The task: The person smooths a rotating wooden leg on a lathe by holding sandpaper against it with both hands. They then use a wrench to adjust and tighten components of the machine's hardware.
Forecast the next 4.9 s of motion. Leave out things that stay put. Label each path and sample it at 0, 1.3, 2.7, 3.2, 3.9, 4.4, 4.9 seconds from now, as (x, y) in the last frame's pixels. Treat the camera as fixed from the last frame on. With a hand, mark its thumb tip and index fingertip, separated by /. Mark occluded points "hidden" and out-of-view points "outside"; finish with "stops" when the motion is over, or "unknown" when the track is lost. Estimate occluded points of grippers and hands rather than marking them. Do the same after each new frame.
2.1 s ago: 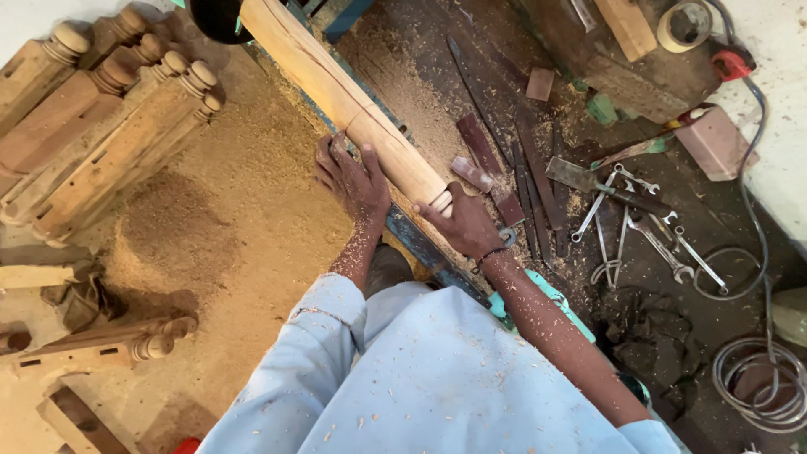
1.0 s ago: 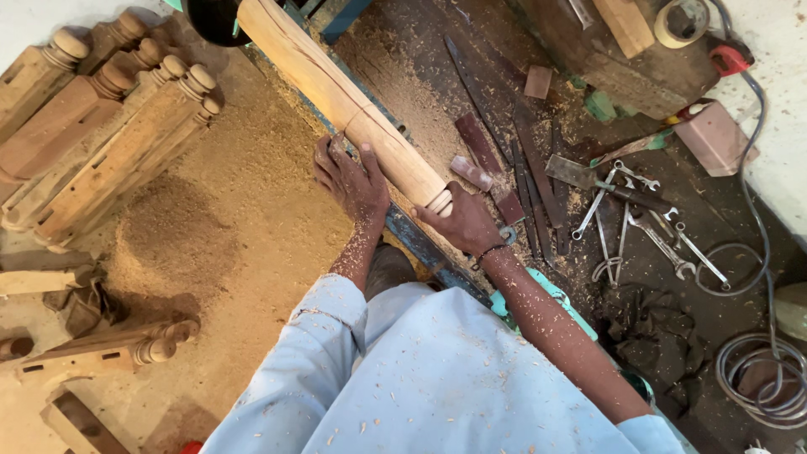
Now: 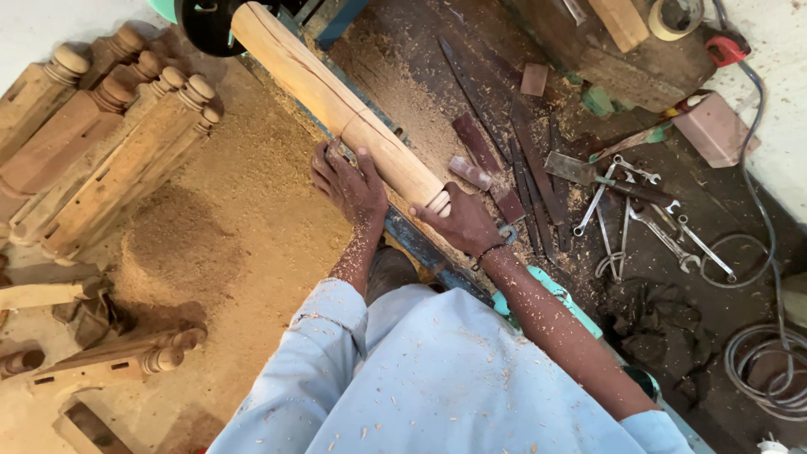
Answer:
turned wooden leg: (351, 119) (353, 116) (316, 110) (325, 113) (326, 119) (332, 123) (325, 122)
left hand: (361, 147)/(337, 139) (365, 146)/(336, 135) (344, 141)/(332, 95) (356, 142)/(348, 104) (393, 195)/(383, 152) (366, 165)/(370, 119) (306, 72)/(288, 65)
right hand: (411, 211)/(444, 203) (413, 211)/(447, 202) (380, 196)/(416, 183) (390, 199)/(424, 184) (393, 204)/(421, 187) stops

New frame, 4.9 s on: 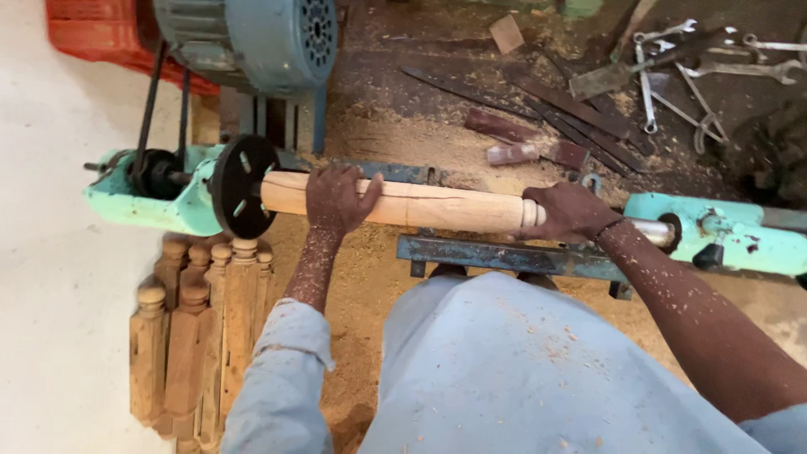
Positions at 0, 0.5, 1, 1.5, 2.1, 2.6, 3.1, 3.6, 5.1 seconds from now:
turned wooden leg: (414, 204) (449, 203) (449, 189) (467, 171) (459, 152) (463, 147) (470, 141) (450, 158) (458, 161)
silver double ring wrench: (644, 83) (644, 83) (644, 83) (644, 83) (644, 83) outside (784, 10) hidden (758, 114)
left hand: (378, 177)/(360, 180) (517, 229)/(492, 188) (569, 230)/(565, 198) (586, 213)/(581, 215) (587, 216)/(582, 215) (590, 211)/(587, 211) (604, 209)/(596, 209) (602, 217)/(598, 211) (581, 206)/(577, 197)
right hand: (513, 238)/(528, 205) (702, 115)/(654, 148) (654, 162)/(652, 178) (682, 127)/(685, 143) (674, 149)/(669, 151) (704, 134)/(708, 123) (719, 134)/(710, 125) (774, 127)/(780, 129) (724, 178)/(736, 191)

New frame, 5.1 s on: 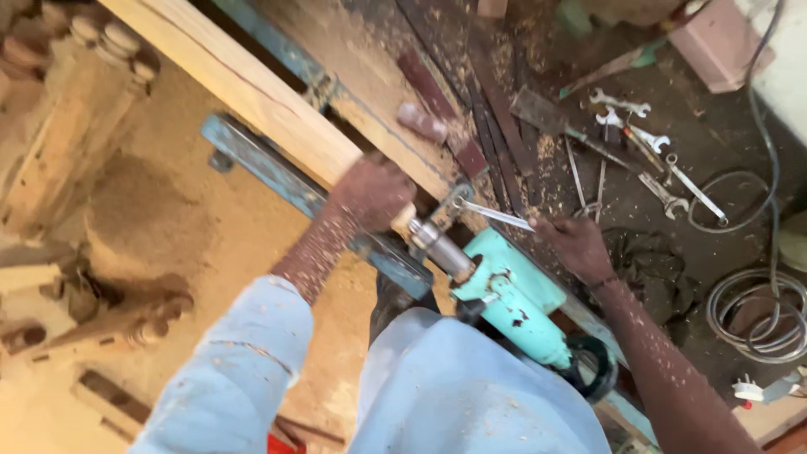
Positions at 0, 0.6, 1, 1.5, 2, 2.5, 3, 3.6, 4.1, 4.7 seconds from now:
turned wooden leg: (258, 95) (295, 125) (290, 132) (296, 124) (268, 97) (268, 97) (268, 97) (268, 97) (268, 97) (256, 78)
silver double ring wrench: (496, 214) (497, 220) (489, 220) (498, 219) (522, 210) (517, 213) (520, 203) (525, 172) (521, 155) (470, 161)
left hand: (396, 198)/(397, 187) (401, 197)/(400, 187) (403, 191)/(389, 191) (411, 206)/(404, 195) (453, 226)/(444, 206) (437, 238)/(443, 214) (440, 238)/(445, 219) (444, 239)/(447, 217) (452, 238)/(446, 224) (345, 89)/(324, 68)
right hand: (535, 222)/(541, 235) (516, 222)/(533, 231) (509, 214)/(531, 210) (513, 218)/(525, 212) (551, 176)/(537, 197) (666, 209)/(609, 204) (666, 186)/(613, 187) (597, 116)/(543, 110) (578, 80)/(518, 78) (463, 137)/(454, 117)

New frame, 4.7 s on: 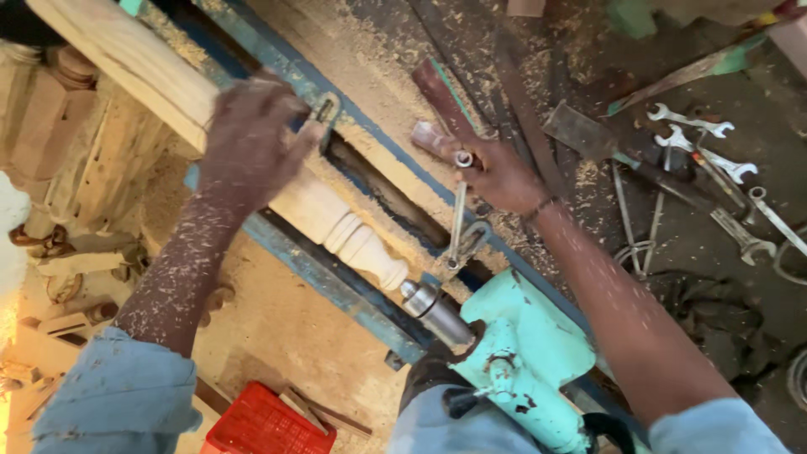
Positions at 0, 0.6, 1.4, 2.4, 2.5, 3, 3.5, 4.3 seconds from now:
turned wooden leg: (214, 126) (213, 156) (201, 141) (215, 154) (215, 154) (215, 154) (215, 154) (207, 142)
silver double ring wrench: (459, 211) (371, 117) (359, 118) (365, 130) (369, 131) (378, 150) (376, 141) (315, 82)
left hand: (315, 132)/(296, 107) (237, 144)/(234, 119) (237, 146)/(237, 124) (305, 151)/(306, 128) (303, 154)/(312, 131) (306, 156)/(316, 138) (314, 162)/(324, 146) (183, 57)/(168, 55)
right hand: (465, 173)/(457, 149) (402, 91)/(410, 80) (391, 97)/(399, 97) (391, 114)/(399, 111) (394, 114)/(401, 113) (527, 141)/(490, 146) (521, 95)/(467, 99) outside

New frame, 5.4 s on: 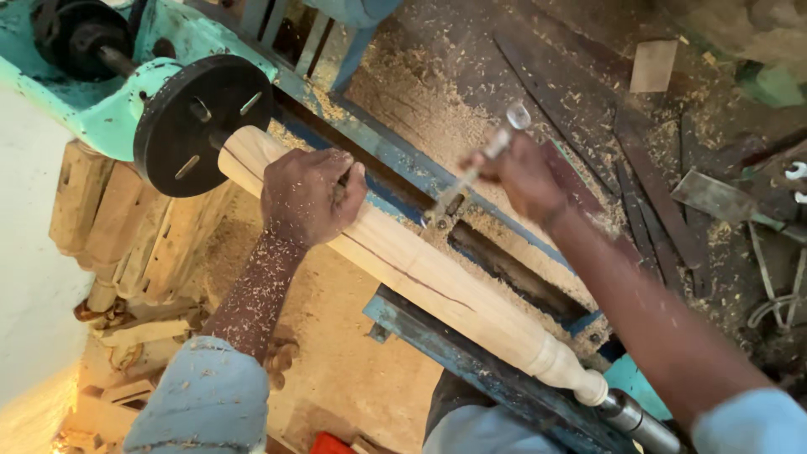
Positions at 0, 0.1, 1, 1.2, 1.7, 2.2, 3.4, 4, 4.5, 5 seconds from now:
turned wooden leg: (397, 259) (398, 257) (403, 253) (400, 252) (417, 257) (416, 257) (415, 260) (415, 260) (418, 266) (428, 271)
silver double ring wrench: (474, 169) (494, 189) (480, 162) (400, 212) (467, 149) (532, 197) (521, 226) (453, 163) (560, 130) (564, 111)
blue metal lathe tool rest: (494, 372) (494, 372) (494, 372) (494, 372) (494, 372) (494, 372) (494, 372) (494, 372) (494, 372) (516, 389)
left hand: (359, 164)/(348, 169) (358, 164)/(347, 174) (360, 164)/(346, 175) (363, 162)/(353, 162) (369, 164)/(362, 168) (367, 162)/(358, 160) (370, 162)/(361, 165) (371, 160)/(361, 168) (374, 163)/(364, 169) (429, 207)/(392, 213)
right hand: (476, 148)/(478, 149) (499, 175)/(504, 171) (472, 151)/(471, 148) (356, 172)/(343, 156) (479, 124)/(483, 121) (557, 188)/(565, 185) (554, 224)/(565, 219) (458, 112)/(453, 97) (605, 116)/(598, 114) (476, 263)/(472, 237)

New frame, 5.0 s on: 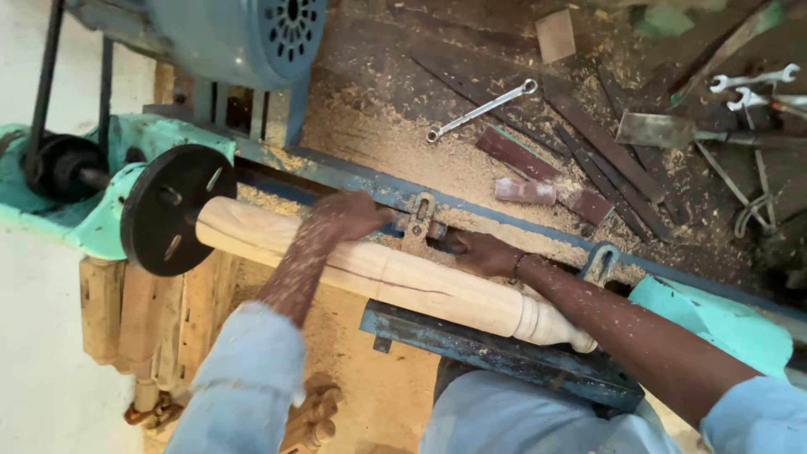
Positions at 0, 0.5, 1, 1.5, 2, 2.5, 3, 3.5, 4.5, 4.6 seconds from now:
turned wooden leg: (388, 275) (388, 275) (388, 275) (388, 275) (388, 275) (388, 275) (388, 275) (388, 275) (379, 224) (379, 226)
silver double ring wrench: (482, 110) (482, 110) (482, 110) (482, 110) (482, 110) (494, 108) (498, 107) (672, 181) (636, 250) (620, 236)
blue metal lathe tool rest: (502, 357) (494, 360) (503, 353) (506, 359) (484, 351) (506, 355) (500, 362) (509, 315) stops
left hand: (392, 214)/(362, 229) (408, 241)/(396, 249) (420, 206)/(424, 216) (428, 215)/(424, 220) (420, 235)/(396, 233) (439, 229)/(406, 223) (436, 235)/(406, 229) (480, 180)/(441, 189) (549, 271)/(537, 269) (550, 273)/(538, 269)
right hand: (453, 260)/(445, 238) (446, 276)/(445, 234) (446, 273)/(446, 231) (442, 250)/(443, 232) (599, 231)/(600, 236) (490, 135)/(484, 116) (496, 133)/(494, 110) (660, 189)/(655, 183) (616, 254)/(616, 244) (599, 249)/(601, 239)

